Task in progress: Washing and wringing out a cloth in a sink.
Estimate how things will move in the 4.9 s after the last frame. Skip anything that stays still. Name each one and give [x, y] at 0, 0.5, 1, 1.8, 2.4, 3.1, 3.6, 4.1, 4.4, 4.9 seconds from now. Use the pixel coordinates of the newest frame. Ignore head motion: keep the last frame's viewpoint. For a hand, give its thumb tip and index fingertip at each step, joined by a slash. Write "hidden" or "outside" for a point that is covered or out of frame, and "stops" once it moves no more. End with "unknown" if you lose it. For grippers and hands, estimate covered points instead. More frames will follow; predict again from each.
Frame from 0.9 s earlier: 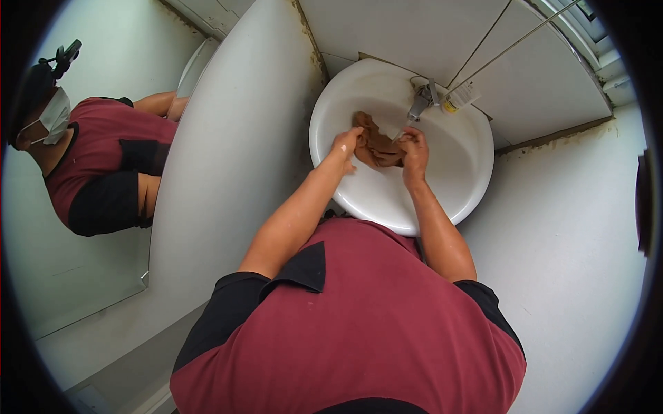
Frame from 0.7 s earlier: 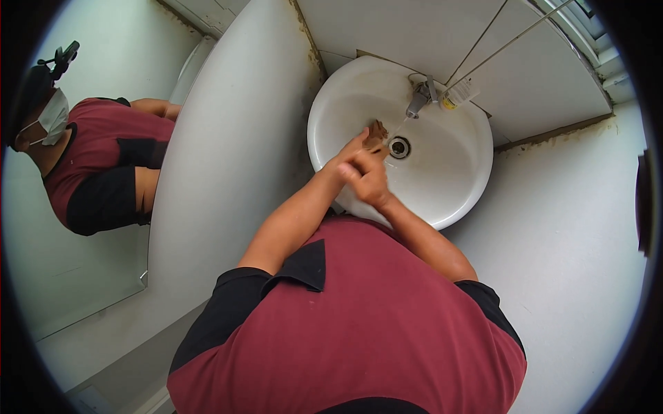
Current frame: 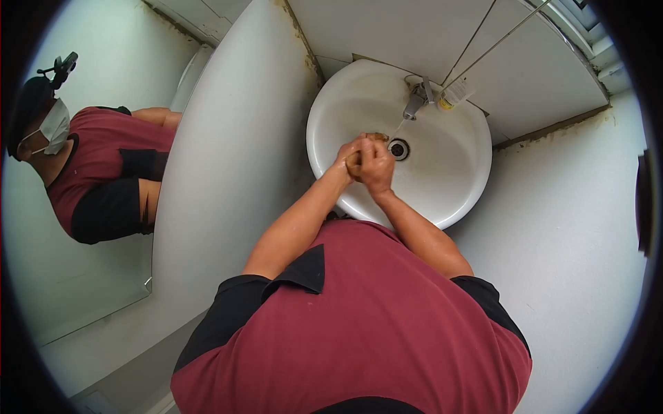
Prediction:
brown cloth: [367, 150] [374, 147] [384, 158] [379, 147] [364, 154] [380, 160] [379, 160] [366, 151] [347, 149] [371, 143]
left hand: [364, 134]/[373, 140] [364, 135]/[360, 141] [374, 137]/[366, 127] [345, 112]/[346, 108] [369, 139]/[382, 137] [385, 146]/[385, 158] [383, 177]/[375, 175] [361, 149]/[362, 151] [330, 123]/[344, 119] [354, 138]/[358, 125]
right hand: [360, 148]/[362, 156] [389, 132]/[382, 137] [403, 140]/[401, 144] [401, 151]/[406, 146] [366, 149]/[371, 147] [396, 130]/[393, 135] [372, 138]/[374, 144] [391, 136]/[393, 142] [388, 182]/[387, 179] [395, 148]/[390, 134]

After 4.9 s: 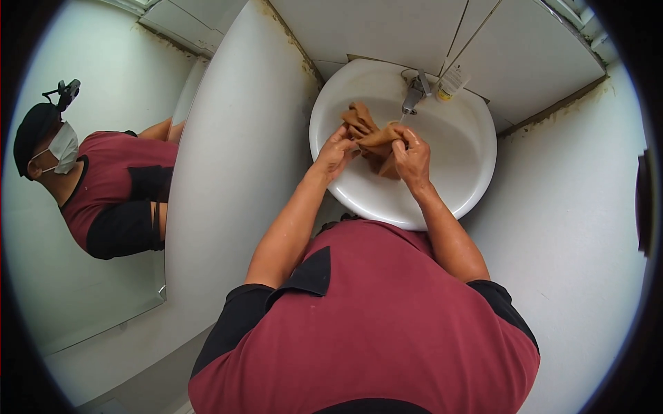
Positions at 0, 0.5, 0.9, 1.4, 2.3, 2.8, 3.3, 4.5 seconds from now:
brown cloth: [374, 141] [369, 160] [367, 160] [368, 130] [364, 127] [380, 154] [368, 157] [369, 140]
left hand: [356, 138]/[360, 125] [347, 131]/[345, 118] [362, 167]/[349, 160] [353, 104]/[369, 104] [361, 124]/[369, 138] [379, 138]/[381, 142] [367, 121]/[373, 126] [367, 138]/[378, 143]
right hand: [397, 144]/[391, 130] [364, 202]/[350, 198] [371, 179]/[363, 177] [380, 141]/[379, 133] [388, 135]/[388, 132] [388, 141]/[393, 146] [371, 139]/[381, 148] [348, 164]/[351, 162]

